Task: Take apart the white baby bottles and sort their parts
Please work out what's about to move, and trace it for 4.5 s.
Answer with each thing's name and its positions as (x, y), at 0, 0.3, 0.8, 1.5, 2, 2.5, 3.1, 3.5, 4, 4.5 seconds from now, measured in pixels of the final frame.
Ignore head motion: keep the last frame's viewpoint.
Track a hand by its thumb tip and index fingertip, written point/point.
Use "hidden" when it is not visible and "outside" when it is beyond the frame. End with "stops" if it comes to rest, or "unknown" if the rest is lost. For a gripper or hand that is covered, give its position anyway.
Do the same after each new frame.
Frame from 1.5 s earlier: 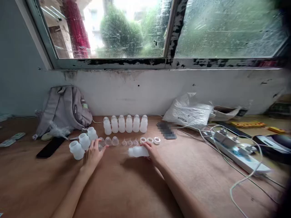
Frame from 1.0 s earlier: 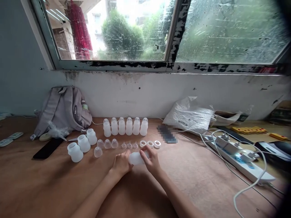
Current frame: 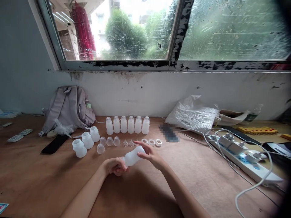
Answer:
white baby bottle body: (134, 156) (135, 155) (137, 154) (140, 149) (144, 141) (139, 144) (135, 144) (132, 146) (102, 126) (101, 129)
white screw collar ring: (124, 162) (125, 163) (127, 162) (128, 152) (127, 153) (131, 154) stops
clear silicone nipple: hidden hidden hidden (125, 154) (126, 154) (131, 154) stops
left hand: (125, 169)/(125, 169) (126, 169)/(127, 169) (133, 172)/(135, 165) (129, 147)/(129, 157) (132, 156)/(128, 151) (137, 161)/(129, 151) (129, 146)/(127, 140) (125, 139)/(124, 141) (103, 121)/(101, 122) (103, 125)/(102, 127)
right hand: (138, 153)/(134, 142) (139, 149)/(135, 145) (143, 145)/(138, 144) (148, 149)/(145, 143) (150, 139)/(147, 140) (143, 142)/(137, 147) (141, 145)/(139, 143) (139, 147)/(138, 144) (139, 156)/(134, 151) (137, 157)/(132, 151)

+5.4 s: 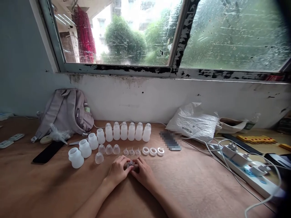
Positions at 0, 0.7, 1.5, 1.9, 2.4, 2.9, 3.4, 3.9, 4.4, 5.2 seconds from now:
white baby bottle body: (109, 134) (109, 134) (109, 134) (109, 134) (109, 134) (111, 136) (144, 166) (142, 167) (141, 173) (151, 161)
clear dome bottle cap: (108, 126) (108, 126) (108, 126) (108, 126) (108, 126) (110, 129) (129, 165) (126, 167) (126, 172) (110, 154)
white screw collar ring: (131, 165) (135, 164) (148, 158) stops
white screw collar ring: hidden hidden hidden hidden hidden hidden (134, 166) (132, 167) (130, 172) (141, 160)
clear silicone nipple: (130, 164) (130, 163) (125, 159) stops
left hand: (131, 165)/(131, 163) (128, 162)/(129, 160) (125, 161)/(125, 154) (125, 160)/(125, 155) (114, 139)/(115, 132) (113, 131)/(110, 125) (132, 162)/(132, 165) (127, 162)/(127, 171) (128, 159)/(127, 174) (115, 154)/(112, 153)
right hand: (133, 169)/(132, 164) (134, 169)/(135, 161) (148, 159)/(151, 158) (147, 159)/(150, 158) (147, 157)/(150, 154) (145, 157)/(143, 158) (150, 159)/(148, 160) (149, 156)/(148, 161) (148, 170)/(144, 168) (156, 150)/(154, 155)

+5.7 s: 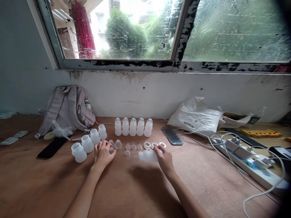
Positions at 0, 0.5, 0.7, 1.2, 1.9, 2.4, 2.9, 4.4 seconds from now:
white baby bottle body: (151, 156) (143, 162) (140, 165) (139, 163) (139, 160) (145, 152) (148, 144) (110, 129)
white screw collar ring: (141, 156) (133, 163) (130, 166) (128, 167) (128, 162) (132, 156) (132, 159) (133, 168)
clear silicone nipple: (136, 156) hidden hidden hidden hidden (128, 156) (128, 158) (133, 166)
left hand: (114, 150)/(112, 146) (137, 168)/(136, 157) (133, 166)/(132, 163) (134, 175)/(134, 169) (131, 166)/(130, 157) (133, 157)/(132, 153) (134, 161)/(132, 156) (111, 125)/(110, 126)
right hand: (155, 146)/(154, 151) (148, 155)/(147, 157) (143, 159)/(142, 157) (142, 158)/(142, 158) (143, 155)/(142, 151) (151, 154)/(149, 145) (155, 149)/(154, 141) (134, 168)/(135, 158)

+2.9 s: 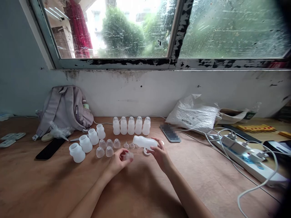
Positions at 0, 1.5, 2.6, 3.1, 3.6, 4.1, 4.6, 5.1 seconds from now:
white baby bottle body: (145, 142) (108, 128) stops
white screw collar ring: (130, 157) (131, 165) (139, 155) (137, 157) (136, 162) (147, 154) (156, 151) (156, 152)
clear silicone nipple: (126, 157) (131, 163) (135, 155) (133, 157) (132, 160) (132, 158) (134, 152) (132, 152)
left hand: (132, 159)/(130, 154) (109, 124)/(108, 125) (138, 159)/(139, 152) (134, 157)/(134, 156) (133, 158)/(133, 159) (135, 158)/(136, 156) (136, 153)/(136, 151) (134, 152)/(134, 149)
right hand: (152, 147)/(151, 139) (132, 166)/(133, 157) (139, 160)/(138, 151) (137, 163)/(135, 154) (135, 166)/(135, 158) (145, 158)/(148, 150) (156, 151)/(158, 148) (157, 154)/(159, 151)

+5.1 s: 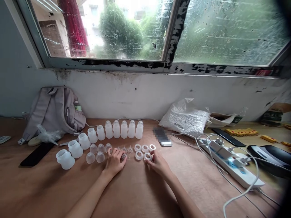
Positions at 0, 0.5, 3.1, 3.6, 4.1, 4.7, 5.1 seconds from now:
white baby bottle body: (109, 131) (109, 131) hidden (134, 187) (152, 179) (159, 177) (154, 178)
clear dome bottle cap: (108, 124) (108, 124) hidden (116, 184) (107, 176) (109, 154) (108, 153)
white screw collar ring: hidden hidden hidden (122, 185) (137, 172) (147, 170) (141, 171)
clear silicone nipple: hidden hidden hidden hidden (131, 171) (141, 168) (136, 170)

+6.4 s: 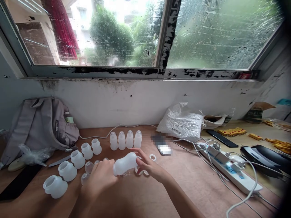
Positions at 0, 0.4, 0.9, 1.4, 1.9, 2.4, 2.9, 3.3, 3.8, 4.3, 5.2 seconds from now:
white baby bottle body: (126, 163) (129, 162) (138, 155) (142, 149) (137, 152) (107, 145) stops
white screw collar ring: (115, 168) (117, 167) (120, 158) (137, 187) (133, 181) (133, 181) (132, 182) (132, 182) (134, 175) (139, 167) (156, 165)
clear silicone nipple: hidden hidden (116, 159) (124, 169) (133, 179) (133, 179) (132, 180) (132, 180) (133, 174) (135, 167) (132, 171)
left hand: (117, 172)/(116, 172) (123, 173)/(118, 162) (124, 156)/(120, 151) (140, 200)/(140, 176) (127, 154)/(126, 155) (105, 141)/(105, 141) (104, 140)/(105, 141) (104, 140)/(105, 141) (104, 140)/(104, 139) (136, 169)/(137, 166) (132, 173)/(133, 170)
right hand: (136, 159)/(131, 152) (134, 157)/(131, 152) (144, 150)/(142, 146) (147, 144)/(146, 142) (143, 149)/(142, 145) (134, 178)/(130, 165) (137, 187)/(129, 176) (138, 190)/(130, 176) (139, 183)/(134, 170) (140, 173)/(138, 166) (158, 172)/(155, 161)

